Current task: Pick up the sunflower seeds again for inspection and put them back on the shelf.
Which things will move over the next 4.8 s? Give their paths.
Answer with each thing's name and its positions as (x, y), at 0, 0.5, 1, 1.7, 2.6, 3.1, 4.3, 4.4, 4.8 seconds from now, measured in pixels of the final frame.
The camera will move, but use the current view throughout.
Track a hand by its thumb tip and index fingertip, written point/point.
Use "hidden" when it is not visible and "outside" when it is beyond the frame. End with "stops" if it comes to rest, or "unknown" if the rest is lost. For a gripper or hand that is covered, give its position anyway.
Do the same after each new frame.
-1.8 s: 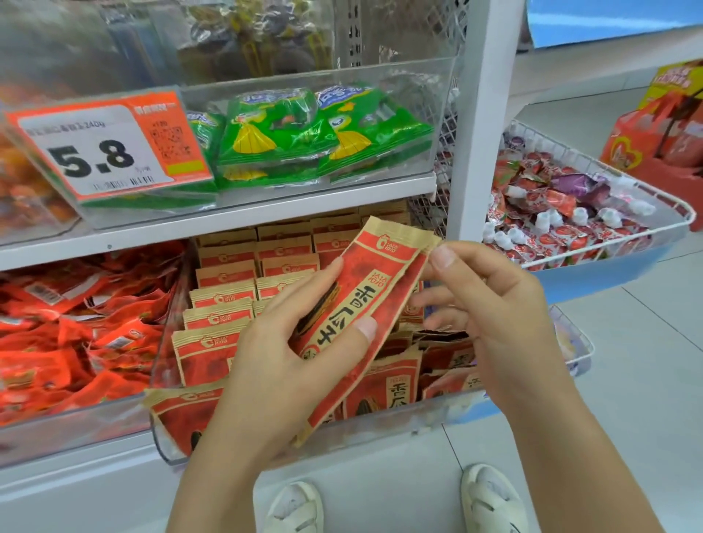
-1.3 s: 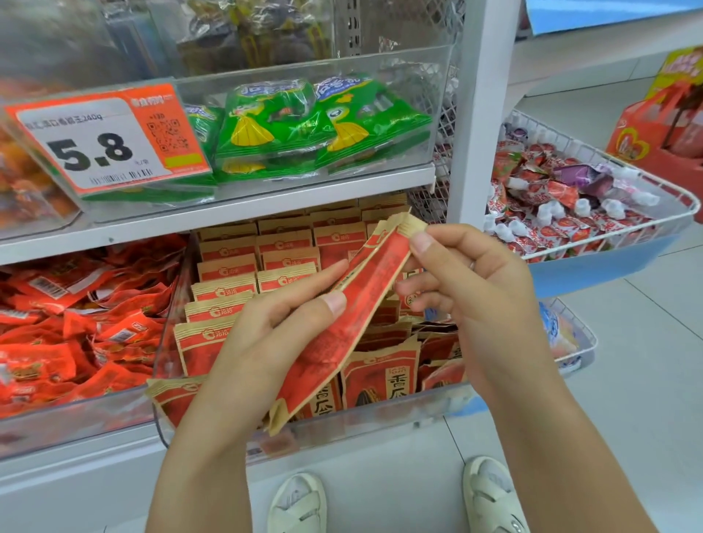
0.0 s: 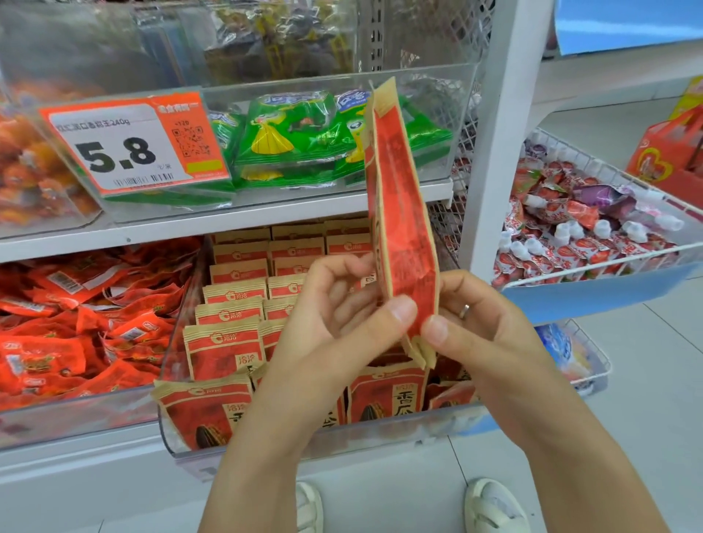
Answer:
red and tan sunflower seed packet: (401, 220) (414, 214) (409, 238) (420, 320) (401, 327) (415, 332) (462, 242) stops
left hand: (401, 316)/(381, 273) (407, 321)/(412, 300) (399, 332)/(409, 300) (386, 305)/(420, 311) (417, 231)/(394, 239) (424, 243)/(414, 246) (436, 304)/(421, 313) (436, 304)/(424, 318) (417, 300)/(420, 318)
right hand: (432, 326)/(405, 306) (448, 313)/(421, 310) (446, 273)/(427, 242) (461, 275)/(434, 273) (437, 271)/(411, 302) (463, 254)/(432, 303) (456, 265)/(431, 253) (456, 266)/(430, 250) (454, 272)/(431, 257)

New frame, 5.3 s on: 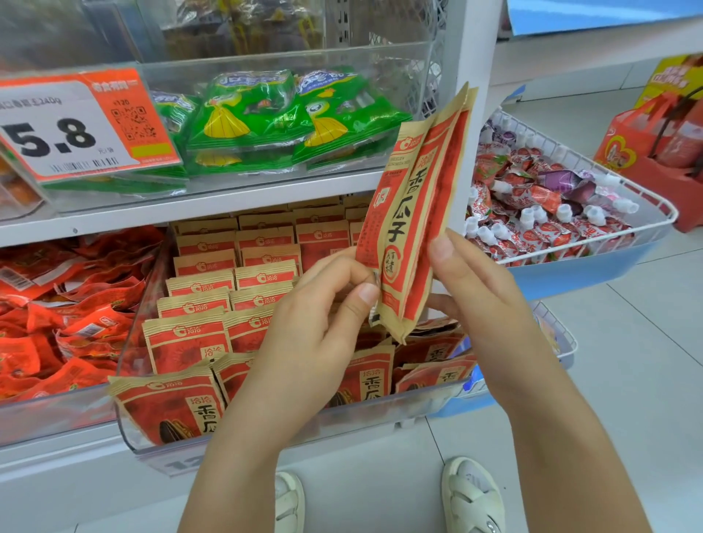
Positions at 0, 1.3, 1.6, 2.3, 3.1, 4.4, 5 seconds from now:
red and tan sunflower seed packet: (412, 214) (333, 261) (329, 258) (436, 186) (430, 203) (446, 182) (405, 271)
left hand: (373, 284)/(383, 306) (311, 194)/(330, 205) (308, 195)/(327, 203) (430, 296)/(420, 284) (395, 283)/(411, 293) (394, 252)/(408, 198) (384, 260)/(369, 256)
right hand: (424, 243)/(390, 225) (382, 305)/(353, 235) unknown

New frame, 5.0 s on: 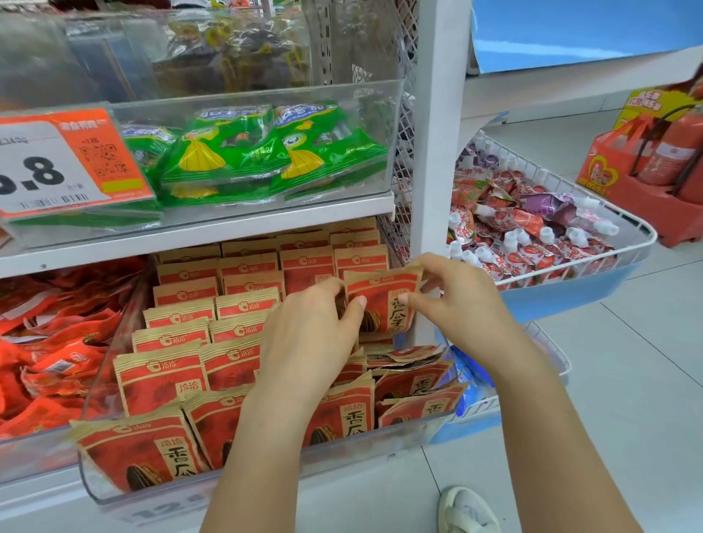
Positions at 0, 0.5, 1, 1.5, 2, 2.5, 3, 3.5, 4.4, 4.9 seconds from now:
red and tan sunflower seed packet: (382, 302) (377, 306) (367, 273) stops
red and tan sunflower seed packet: (404, 356) (404, 356) (404, 356) (396, 340) (422, 295) (423, 256) (411, 262) (394, 251) (433, 280) (435, 303)
left hand: (365, 289)/(350, 283) (364, 283)/(342, 242) (391, 289)/(355, 260) (380, 281)/(362, 252) (404, 320)/(404, 284) (401, 299)/(391, 260) (391, 272)/(394, 262) (368, 243)/(383, 244) (455, 330)/(416, 248) (445, 302)/(426, 301)
right hand: (396, 295)/(395, 281) (390, 291)/(393, 246) (428, 325)/(433, 349) (419, 315)/(411, 329) (480, 263)/(482, 253) (433, 267)/(440, 243) (444, 270)/(428, 253) (432, 235)/(415, 244) (450, 263)/(447, 257) (480, 249)/(465, 225)

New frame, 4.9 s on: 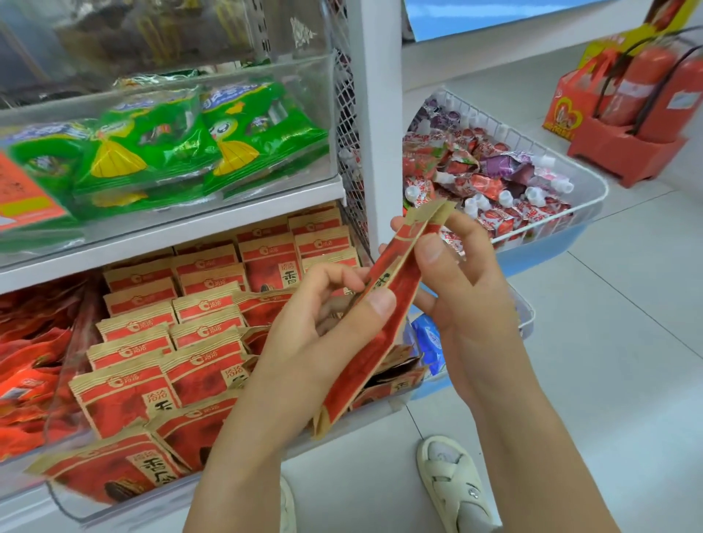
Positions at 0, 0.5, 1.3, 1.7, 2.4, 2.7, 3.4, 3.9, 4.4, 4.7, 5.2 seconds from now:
red and tan sunflower seed packet: (376, 313) (364, 321) (412, 284) (420, 239) (411, 211) (403, 215) (402, 231) (375, 262) (364, 307) (356, 310) (358, 314)
left hand: (386, 310)/(377, 298) (370, 275)/(382, 287) (385, 354)/(390, 289) (366, 318)/(363, 321) (361, 285)/(374, 306) (346, 280)/(368, 310) (340, 291)/(364, 301) (347, 275)/(371, 266) (380, 241)/(358, 225) (360, 211)/(341, 222) (330, 227)/(345, 232)
right hand: (420, 248)/(413, 212) (405, 246)/(393, 237) (476, 214)/(433, 215) (409, 239)/(416, 209) (381, 286)/(404, 200) (378, 286)/(399, 205) (415, 243)/(386, 239) (386, 274)/(378, 252) (390, 257)/(360, 249) (380, 263)/(352, 268) (382, 266)/(351, 270)

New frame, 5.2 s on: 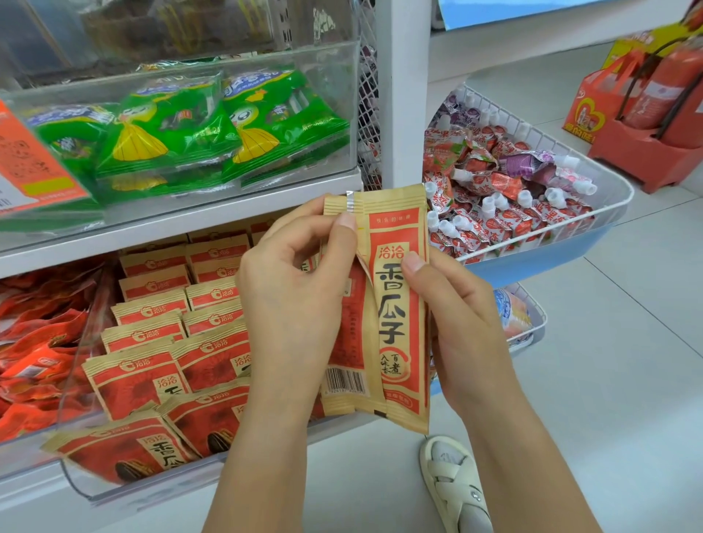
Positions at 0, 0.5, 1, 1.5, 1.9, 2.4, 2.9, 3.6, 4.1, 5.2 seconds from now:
red and tan sunflower seed packet: (373, 308) (447, 261) (439, 235) (443, 228) (441, 226) (431, 215) (419, 212) (416, 293) (400, 302) (342, 247)
left hand: (348, 219)/(364, 224) (391, 263)/(401, 219) (420, 292)/(392, 278) (399, 287)/(390, 294) (381, 283)/(381, 298) (379, 276)/(381, 299) (376, 250)/(393, 286) (425, 307)/(393, 295) (405, 297)/(401, 302) (343, 242)/(325, 252)
right hand: (400, 260)/(368, 263) (488, 229)/(462, 239) (440, 241)/(423, 221) (428, 249)/(425, 222) (419, 247)/(418, 223) (413, 244)/(407, 217) (381, 311)/(398, 205) (461, 198)/(426, 174) (450, 201)/(440, 220) (344, 365)/(357, 214)

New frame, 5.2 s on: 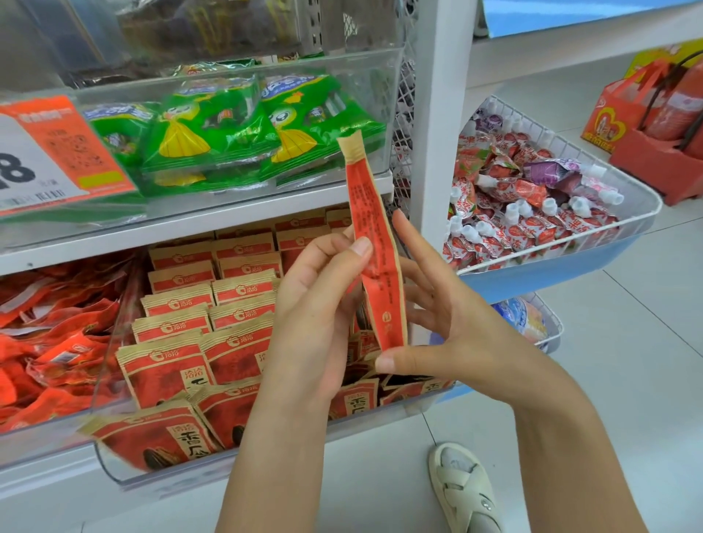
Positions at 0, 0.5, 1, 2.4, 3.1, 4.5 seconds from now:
red and tan sunflower seed packet: (377, 247) (385, 248) (381, 220) (386, 304) stops
red and tan sunflower seed packet: (434, 358) (434, 358) (434, 358) (434, 358) (422, 350) (424, 232)
right hand: (374, 364)/(390, 216) (410, 342)/(408, 220) (436, 294)/(433, 245) (410, 275)/(407, 249) (432, 349)/(414, 340) (416, 277)/(421, 235)

